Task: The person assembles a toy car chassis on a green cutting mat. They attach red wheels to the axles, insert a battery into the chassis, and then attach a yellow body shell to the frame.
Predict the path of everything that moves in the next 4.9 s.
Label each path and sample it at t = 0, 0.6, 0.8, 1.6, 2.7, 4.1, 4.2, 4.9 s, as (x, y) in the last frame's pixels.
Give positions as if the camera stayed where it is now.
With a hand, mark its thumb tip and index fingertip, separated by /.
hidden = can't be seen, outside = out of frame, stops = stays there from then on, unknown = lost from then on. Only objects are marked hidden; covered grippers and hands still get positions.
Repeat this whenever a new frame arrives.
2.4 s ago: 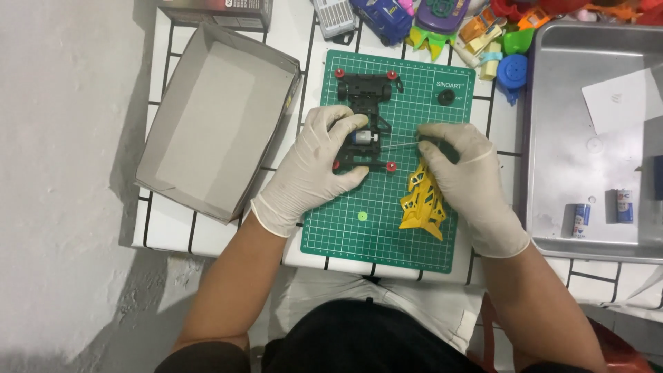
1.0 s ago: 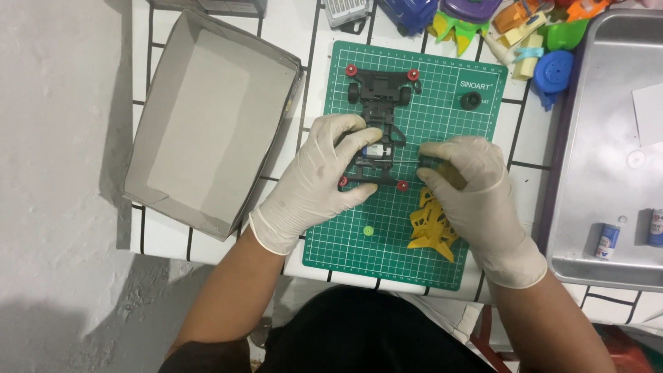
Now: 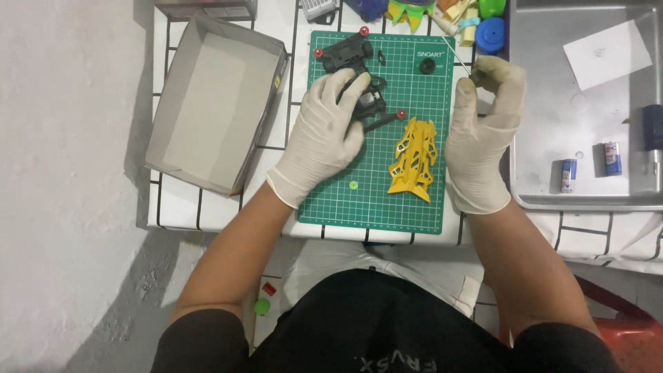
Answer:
black toy car chassis with red rollers: (359, 83) (368, 92) (370, 92) (344, 121) (364, 113) (362, 113) (363, 114) (367, 115)
metal axle with black wheel: (466, 66) (481, 182) (476, 188) (467, 182) (397, 154) (379, 137) stops
left hand: (355, 121)/(365, 78) (354, 112)/(371, 84) (366, 117)/(369, 80) (352, 188)/(350, 182) (363, 94)/(362, 93) (357, 96)/(362, 95) (358, 96)/(363, 96) (366, 96)/(367, 96)
right hand: (467, 80)/(482, 63) (494, 199)/(498, 183) (489, 204)/(493, 190) (477, 192)/(487, 179) (394, 166)/(405, 152) (380, 154)/(388, 143) stops

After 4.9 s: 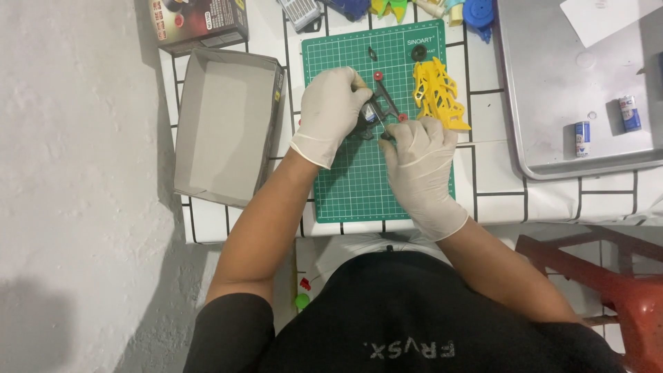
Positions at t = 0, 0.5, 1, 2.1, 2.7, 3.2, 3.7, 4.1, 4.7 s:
black toy car chassis with red rollers: (369, 113) (369, 113) (367, 115) (354, 140) (362, 136) (363, 130) (363, 132) (362, 133) (356, 131)
metal axle with black wheel: (383, 127) (385, 127) (385, 126) (378, 122) (372, 116) (372, 105) (373, 107) (375, 110) (361, 102)
left hand: (365, 95)/(366, 95) (367, 94)/(365, 98) (364, 95)/(365, 97) (349, 125)/(347, 102) (348, 119)/(346, 102) (344, 113)/(341, 97) stops
right hand: (383, 144)/(391, 133) (385, 143)/(392, 132) (385, 141)/(393, 131) (387, 133)/(395, 119) (383, 121)/(390, 100) (384, 110)/(390, 90) (383, 112)/(387, 93) (378, 119)/(383, 100) (364, 119)/(374, 92)

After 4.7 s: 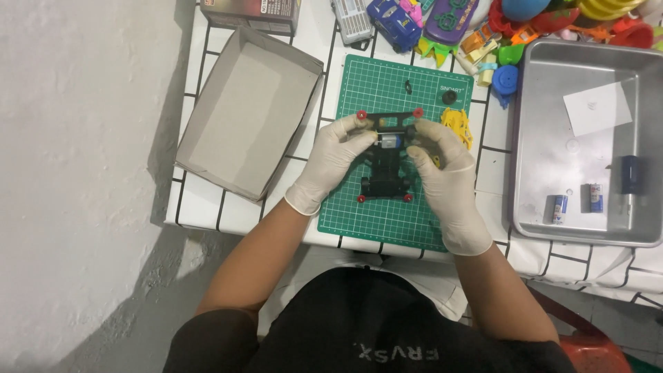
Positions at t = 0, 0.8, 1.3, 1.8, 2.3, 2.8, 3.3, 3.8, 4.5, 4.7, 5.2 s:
black toy car chassis with red rollers: (387, 155) (407, 161) (388, 142) (376, 89) (383, 78) (383, 77) (385, 80) stops
metal axle with black wheel: (404, 132) (376, 148) (363, 165) (366, 117) (382, 112) (379, 111) (380, 114) stops
small light green gear: hidden (377, 178) (383, 175) (390, 111) (400, 109) (397, 107) (398, 111) stops
black toy wheel: (449, 97) (449, 97) (449, 97) (439, 91) (413, 114) (411, 114) (410, 118) stops
left hand: (384, 137)/(380, 122) (317, 131)/(374, 131) (393, 136)/(401, 126) (372, 76)/(384, 66) (384, 81)/(396, 66) (385, 81)/(396, 69) (383, 84)/(396, 70) (387, 86)/(398, 76) stops
right hand: (404, 147)/(417, 125) (437, 165)/(444, 127) (463, 106)/(464, 97) (438, 97)/(438, 75) (414, 122)/(414, 101) (412, 117)/(414, 102) (412, 119)/(413, 106) (412, 120)/(413, 108) (408, 122)/(411, 111) stops

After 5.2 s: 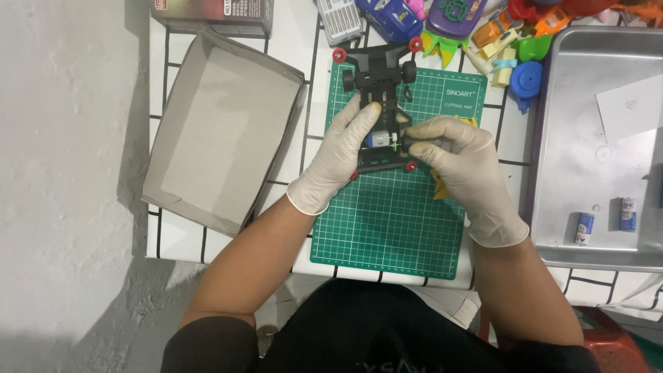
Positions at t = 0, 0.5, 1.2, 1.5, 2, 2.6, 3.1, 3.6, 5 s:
black toy car chassis with red rollers: (380, 107) (384, 107) (381, 112) (382, 115) (382, 116) (374, 123) (380, 133) (379, 119) (375, 133)
metal axle with black wheel: (374, 148) (383, 147) (378, 152) (377, 154) (377, 156) (365, 160) (366, 169) hidden hidden
black toy wheel: (407, 143) (416, 135) (414, 142) (415, 143) (414, 146) (404, 154) (409, 165) hidden hidden
yellow car body shell: (440, 181) (440, 181) (440, 181) (440, 181) (440, 181) (457, 170) (471, 168) (423, 126) (397, 133)
left hand: (379, 114)/(395, 94) (399, 117)/(405, 106) (399, 119)/(401, 111) (398, 122)/(400, 116) (402, 125)/(405, 114) (388, 121)/(401, 106) (368, 117)/(412, 113) (363, 108)/(401, 101) (387, 128)/(417, 120)
right hand: (405, 147)/(407, 133) (412, 143)/(418, 123) (437, 146)/(425, 119) (437, 147)/(425, 124) (459, 137)/(445, 112) (457, 188)/(487, 139) (440, 206)/(493, 159) (389, 179)/(442, 141) (375, 182)/(399, 142)

